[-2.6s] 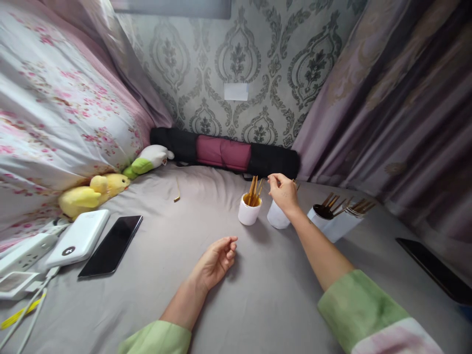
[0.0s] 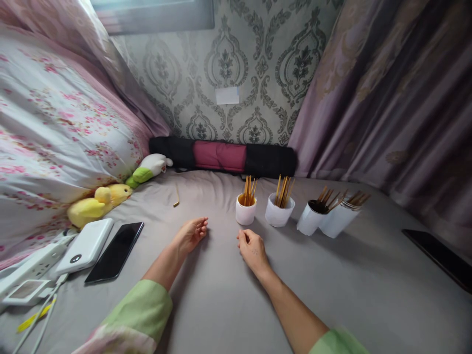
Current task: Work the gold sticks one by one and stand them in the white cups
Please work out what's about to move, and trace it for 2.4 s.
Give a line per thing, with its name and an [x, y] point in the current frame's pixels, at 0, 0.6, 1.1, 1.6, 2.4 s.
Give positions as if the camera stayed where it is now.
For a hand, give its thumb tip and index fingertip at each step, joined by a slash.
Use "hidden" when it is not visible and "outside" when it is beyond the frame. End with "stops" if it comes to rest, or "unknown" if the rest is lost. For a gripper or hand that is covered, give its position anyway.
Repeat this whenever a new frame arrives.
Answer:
left hand: [207, 220]/[207, 219] [189, 208]/[185, 208] [175, 207]/[174, 204] [176, 204]/[177, 203] [177, 205]/[178, 204]

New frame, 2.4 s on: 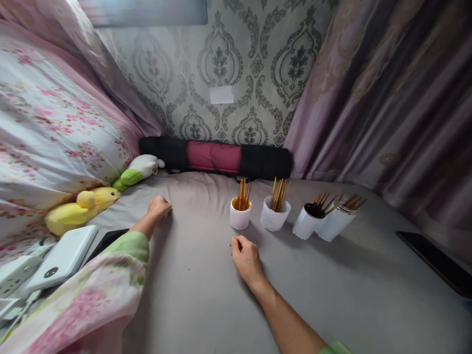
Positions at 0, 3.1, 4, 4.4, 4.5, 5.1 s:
gold stick with bent end: [170, 198] [172, 196] [186, 208] [196, 215] [197, 216] [205, 223]
left hand: [168, 209]/[170, 208] [178, 204]/[176, 202] [195, 217]/[197, 212] [208, 226]/[209, 222] [210, 228]/[211, 224] [219, 240]/[221, 236]

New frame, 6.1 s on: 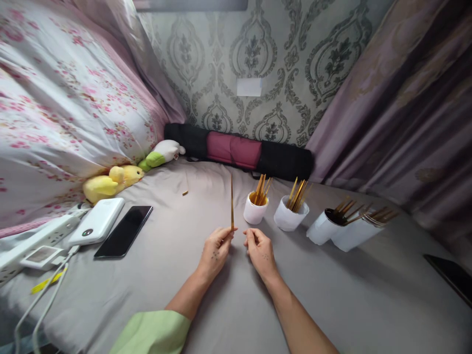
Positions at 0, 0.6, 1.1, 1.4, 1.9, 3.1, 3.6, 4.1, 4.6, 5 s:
gold stick with bent end: [232, 204] [242, 205] [249, 212] [253, 216] [255, 223] [262, 224] [263, 223] [262, 224] [261, 227] [260, 229]
left hand: [233, 235]/[239, 228] [235, 237]/[243, 231] [233, 241]/[242, 233] [235, 242]/[243, 235] [234, 243]/[242, 236] [234, 236]/[239, 235] [237, 233]/[241, 235] [240, 237]/[244, 239] stops
right hand: [249, 230]/[243, 234] [250, 230]/[244, 232] [246, 232]/[243, 230] [245, 233]/[243, 229] [246, 232]/[243, 231] [251, 231]/[246, 230] [250, 231]/[246, 231] [249, 233]/[245, 233] [259, 226]/[254, 227] [281, 215]/[273, 216]

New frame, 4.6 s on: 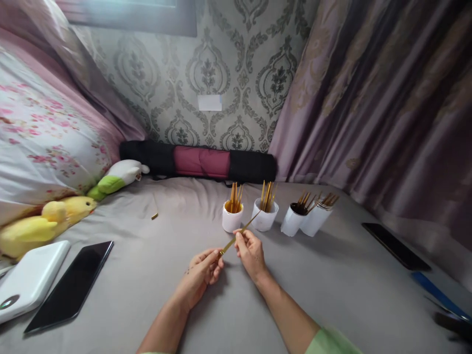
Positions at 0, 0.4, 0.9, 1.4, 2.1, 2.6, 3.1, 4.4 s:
gold stick with bent end: [240, 233] [239, 235] [238, 233] [238, 230] [249, 205] [256, 189] [245, 190] [235, 197]
left hand: [221, 249]/[224, 251] [220, 250]/[224, 251] [219, 249]/[222, 250] [215, 247]/[220, 249] [210, 247]/[214, 244] stops
right hand: [237, 233]/[234, 235] [255, 217]/[249, 219] [260, 210]/[255, 214] [258, 207]/[254, 211] [274, 181]/[271, 186] [276, 165]/[273, 170] [257, 166]/[253, 171] [236, 183]/[232, 187]

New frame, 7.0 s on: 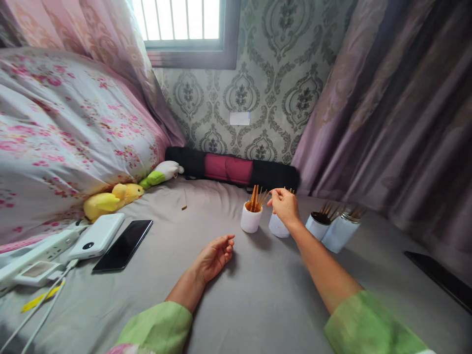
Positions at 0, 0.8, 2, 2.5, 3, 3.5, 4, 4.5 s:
left hand: [230, 238]/[233, 236] [229, 239]/[233, 237] [224, 229]/[226, 228] unknown
right hand: [273, 191]/[270, 193] [256, 214]/[252, 221] [249, 233]/[245, 242] stops

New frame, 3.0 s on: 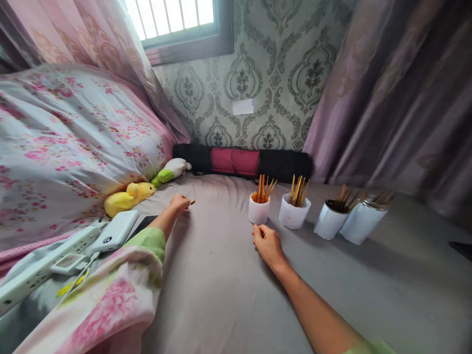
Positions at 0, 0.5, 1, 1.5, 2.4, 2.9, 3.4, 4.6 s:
gold stick with bent end: [194, 196] [193, 196] [195, 195] [194, 195] [194, 196] [195, 191] hidden [210, 201]

